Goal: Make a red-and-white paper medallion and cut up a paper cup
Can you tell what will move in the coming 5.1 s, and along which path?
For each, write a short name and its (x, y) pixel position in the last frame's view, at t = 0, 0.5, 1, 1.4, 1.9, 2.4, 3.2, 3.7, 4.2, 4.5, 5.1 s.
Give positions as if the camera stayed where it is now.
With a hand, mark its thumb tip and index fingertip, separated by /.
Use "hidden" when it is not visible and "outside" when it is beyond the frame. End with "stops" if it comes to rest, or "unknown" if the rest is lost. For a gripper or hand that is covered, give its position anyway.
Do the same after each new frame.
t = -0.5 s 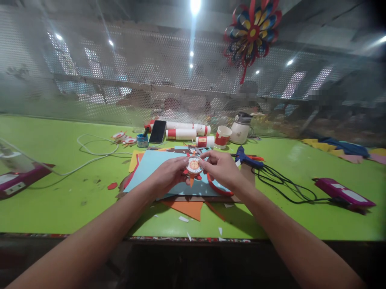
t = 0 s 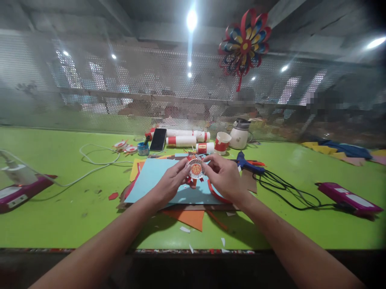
red-and-white paper medallion: (195, 169) (200, 168) (197, 174) (203, 183) (203, 185) (202, 184) (196, 175) (196, 176) (196, 177) (194, 176) (191, 168)
left hand: (195, 166)/(203, 164) (195, 168)/(198, 161) (199, 171)/(204, 166) (203, 179)/(206, 169) (203, 182)/(208, 186) (201, 180)/(206, 183) (195, 174)/(202, 177) (195, 171)/(203, 175) (195, 170)/(203, 175) (197, 173)/(203, 176) (194, 167)/(197, 164)
right hand: (203, 164)/(202, 165) (208, 165)/(204, 163) (206, 162)/(205, 163) (202, 168)/(204, 172) (203, 167)/(207, 172) (203, 161)/(204, 167) (204, 169)/(204, 173) (205, 169)/(204, 172) (205, 169)/(203, 172) (203, 170)/(202, 172) (198, 167)/(200, 172)

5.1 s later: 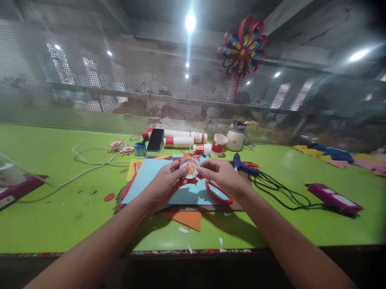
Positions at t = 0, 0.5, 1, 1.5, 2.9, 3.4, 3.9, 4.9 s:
red-and-white paper medallion: (190, 169) (192, 167) (190, 168) (191, 170) (194, 178) (194, 178) (194, 175) (190, 169)
left hand: (193, 167)/(196, 164) (192, 169)/(191, 164) (191, 169)/(191, 165) (194, 167)/(197, 168) (199, 176)/(202, 174) (198, 175)/(202, 173) (197, 174)/(200, 170) (194, 169)/(193, 166)

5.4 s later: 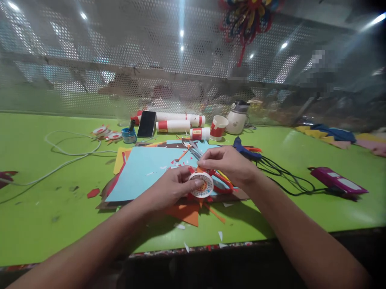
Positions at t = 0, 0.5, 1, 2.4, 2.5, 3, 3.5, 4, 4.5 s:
red-and-white paper medallion: (201, 184) (200, 184) (198, 182) (190, 161) (192, 163) (193, 164) (194, 164) (195, 164) (190, 165)
left hand: (208, 182)/(207, 181) (206, 183)/(207, 180) (205, 178)/(207, 177) (193, 164)/(194, 158) (190, 165)/(195, 157) (194, 165)/(198, 158) (194, 164)/(199, 161) (194, 165)/(199, 160) (192, 164)/(195, 162)
right hand: (199, 164)/(202, 166) (197, 161)/(202, 166) (197, 160)/(200, 165) (196, 161)/(191, 158) (198, 163)/(193, 157) (203, 169)/(193, 161) (202, 167)/(194, 158) (202, 168)/(195, 158) (197, 170)/(193, 162)

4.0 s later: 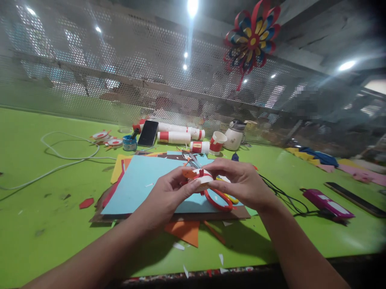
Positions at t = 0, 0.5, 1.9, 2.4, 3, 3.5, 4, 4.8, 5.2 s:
red-and-white paper medallion: (201, 180) (196, 180) (199, 190) (197, 187) (196, 178) (200, 182) (202, 181) (200, 181) (198, 179)
left hand: (201, 181)/(205, 176) (199, 180)/(201, 178) (204, 183)/(204, 186) (201, 177)/(202, 182) (198, 177)/(193, 172) (205, 189)/(198, 172) (208, 195)/(201, 178) (203, 186)/(201, 180) (205, 188)/(201, 177)
right hand: (208, 184)/(201, 174) (203, 185)/(198, 177) (203, 175)/(204, 181) (203, 186)/(200, 185) (205, 178)/(201, 178) (204, 179)/(200, 171) (210, 178)/(207, 169) (209, 180)/(204, 170) (207, 180)/(199, 170)

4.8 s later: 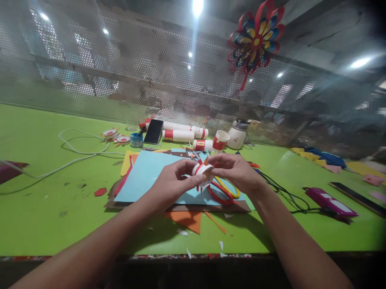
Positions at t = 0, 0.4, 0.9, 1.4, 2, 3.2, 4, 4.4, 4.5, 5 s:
left hand: (206, 176)/(204, 172) (207, 179)/(204, 170) (206, 179)/(200, 171) (206, 177)/(200, 171) (205, 175)/(200, 172) (204, 177)/(199, 177) (200, 170)/(199, 174) stops
right hand: (211, 173)/(207, 164) (209, 172)/(202, 163) (201, 172)/(197, 161) (201, 172)/(198, 155) stops

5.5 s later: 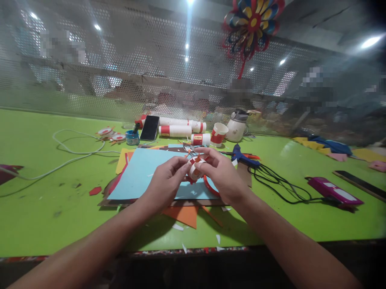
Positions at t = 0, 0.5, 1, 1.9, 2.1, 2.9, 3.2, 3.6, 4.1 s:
left hand: (194, 164)/(196, 167) (196, 165)/(196, 166) (194, 165)/(194, 163) (200, 173)/(198, 163) (203, 177)/(202, 168) (191, 162)/(189, 158) (188, 158)/(195, 160) (191, 161)/(200, 163) (191, 160)/(201, 158)
right hand: (197, 165)/(194, 151) (194, 163)/(193, 151) (200, 158)/(198, 158) (212, 154)/(208, 157) (205, 165)/(204, 167) (200, 162)/(204, 168) (202, 162)/(205, 170) (201, 161)/(206, 171) (203, 163)/(208, 173)

